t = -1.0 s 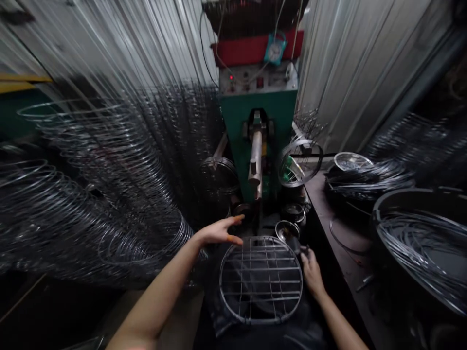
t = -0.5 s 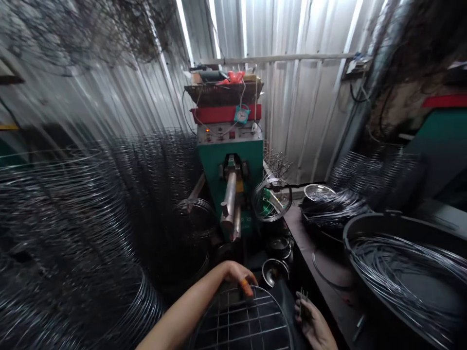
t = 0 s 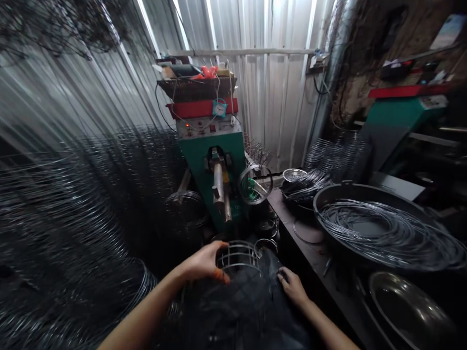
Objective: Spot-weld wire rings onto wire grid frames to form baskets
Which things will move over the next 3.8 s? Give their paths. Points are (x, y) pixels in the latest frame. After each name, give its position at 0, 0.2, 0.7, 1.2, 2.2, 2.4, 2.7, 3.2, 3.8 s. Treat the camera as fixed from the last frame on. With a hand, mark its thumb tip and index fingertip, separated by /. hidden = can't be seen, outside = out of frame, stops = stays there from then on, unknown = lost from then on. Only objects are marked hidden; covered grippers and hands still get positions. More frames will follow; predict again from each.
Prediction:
round wire grid basket: (238, 261) (228, 265) (223, 252) (223, 245) (223, 235) (224, 233) (224, 234) (220, 225) (220, 229)
left hand: (228, 283)/(230, 248) (218, 276)/(214, 233) (227, 265)/(221, 232) (225, 259)/(219, 228) (225, 239)/(218, 216) (225, 239)/(217, 216) (224, 239)/(217, 216) (223, 232)/(215, 211) (210, 249)/(194, 225)
right hand: (278, 274)/(276, 275) (270, 267)/(267, 260) (231, 251)/(228, 253) (230, 250)/(225, 251) (228, 231)/(225, 232) (229, 231)/(225, 232) (229, 231)/(225, 230) (235, 219)/(236, 219) (270, 256)/(268, 255)

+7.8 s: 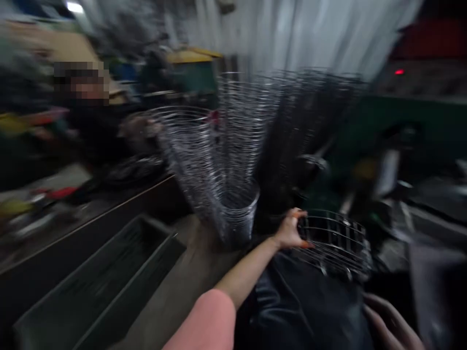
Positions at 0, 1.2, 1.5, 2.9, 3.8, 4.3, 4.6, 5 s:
round wire grid basket: (332, 244) (344, 251) (345, 249) (338, 227) (337, 255) (336, 251) (338, 247) (341, 248)
left hand: (316, 250)/(309, 214) (336, 254)/(339, 222) (337, 251)/(341, 221) (321, 240)/(315, 200) (331, 264)/(345, 232) (333, 259)/(343, 227) (333, 252)/(345, 222) (336, 250)/(346, 220)

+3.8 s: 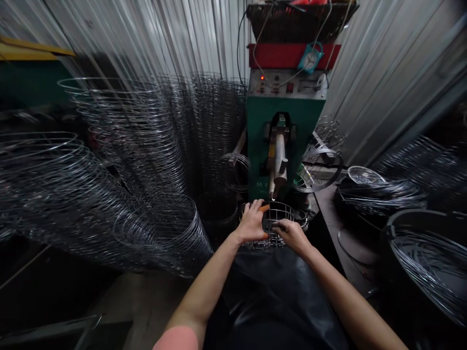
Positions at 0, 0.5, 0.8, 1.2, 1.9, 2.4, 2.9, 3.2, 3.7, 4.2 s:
round wire grid basket: (271, 226) (271, 223) (271, 219) (273, 219) (268, 204) (268, 208) stops
left hand: (269, 236)/(269, 206) (269, 231)/(268, 202) (268, 225)/(268, 197) (270, 222)/(268, 196) (269, 207)/(265, 185) (268, 207)/(264, 183) (240, 248)/(237, 240) (244, 254)/(239, 240) (245, 251)/(240, 240) (248, 248)/(242, 238)
right hand: (274, 227)/(270, 226) (274, 228)/(270, 227) (274, 221)/(269, 221) (276, 218)/(271, 218) (283, 233)/(278, 230) (311, 265)/(304, 261) outside outside outside (395, 305)/(385, 301)

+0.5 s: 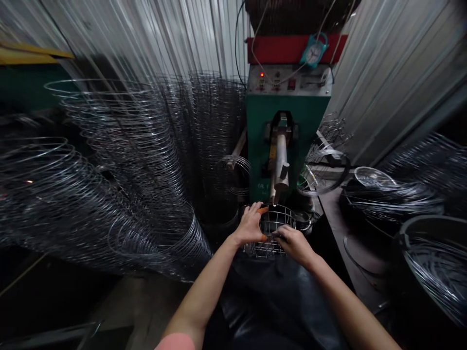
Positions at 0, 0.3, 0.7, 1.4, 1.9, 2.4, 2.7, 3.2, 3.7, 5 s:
round wire grid basket: (271, 230) (271, 226) (274, 226) (269, 210) (269, 214) (268, 215) (268, 215) (268, 215) (268, 215) (265, 228)
bunch of short wire pieces: hidden hidden hidden hidden hidden hidden hidden hidden (408, 326) (327, 283)
left hand: (270, 241)/(268, 208) (269, 234)/(269, 203) (271, 230)/(269, 201) (270, 213)/(265, 189) (269, 213)/(264, 188) (239, 257)/(236, 248) (244, 263)/(239, 248) (244, 260)/(239, 247) (248, 257)/(242, 245) (258, 237)/(249, 210)
right hand: (275, 237)/(271, 236) (274, 229)/(270, 230) (277, 226)/(272, 225) (285, 242)/(279, 239) (316, 279)/(308, 274) outside outside outside (413, 331)/(400, 323) (317, 278)/(316, 274)

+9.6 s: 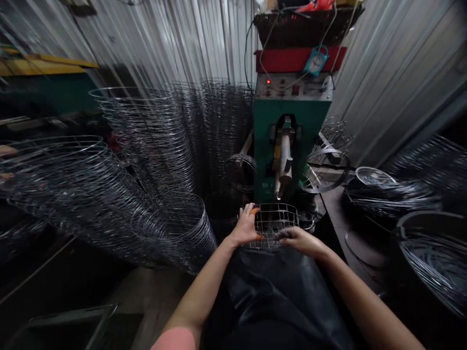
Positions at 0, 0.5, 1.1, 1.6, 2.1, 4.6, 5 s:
round wire grid basket: (271, 227) (278, 228) (278, 216) (276, 211) (273, 202) (287, 228) (276, 223)
bunch of short wire pieces: (282, 235) (284, 231) (283, 217) (284, 208) (303, 233) hidden (279, 228)
left hand: (263, 240)/(261, 210) (272, 240)/(273, 209) (273, 225)/(272, 197) (274, 216)/(271, 192) (272, 205)/(268, 185) unknown
right hand: (281, 242)/(275, 243) (286, 239)/(276, 230) (284, 220)/(277, 217) (283, 212)/(277, 209) (302, 230)/(299, 230) (284, 241)/(277, 234) (284, 234)/(272, 228)

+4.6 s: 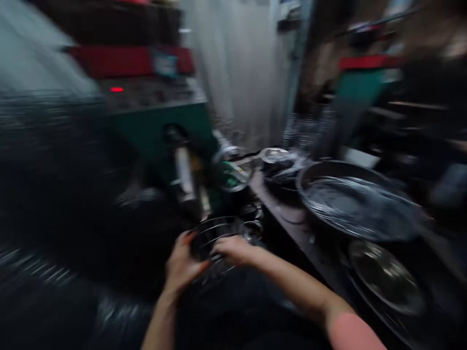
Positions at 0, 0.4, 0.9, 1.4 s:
round wire grid basket: (217, 245) (206, 247) (205, 244) (206, 237)
bunch of short wire pieces: hidden (211, 251) (210, 244) (210, 233)
right hand: (219, 262)/(209, 261) (218, 252)/(203, 257) (218, 243)/(204, 248) (214, 234)/(202, 235)

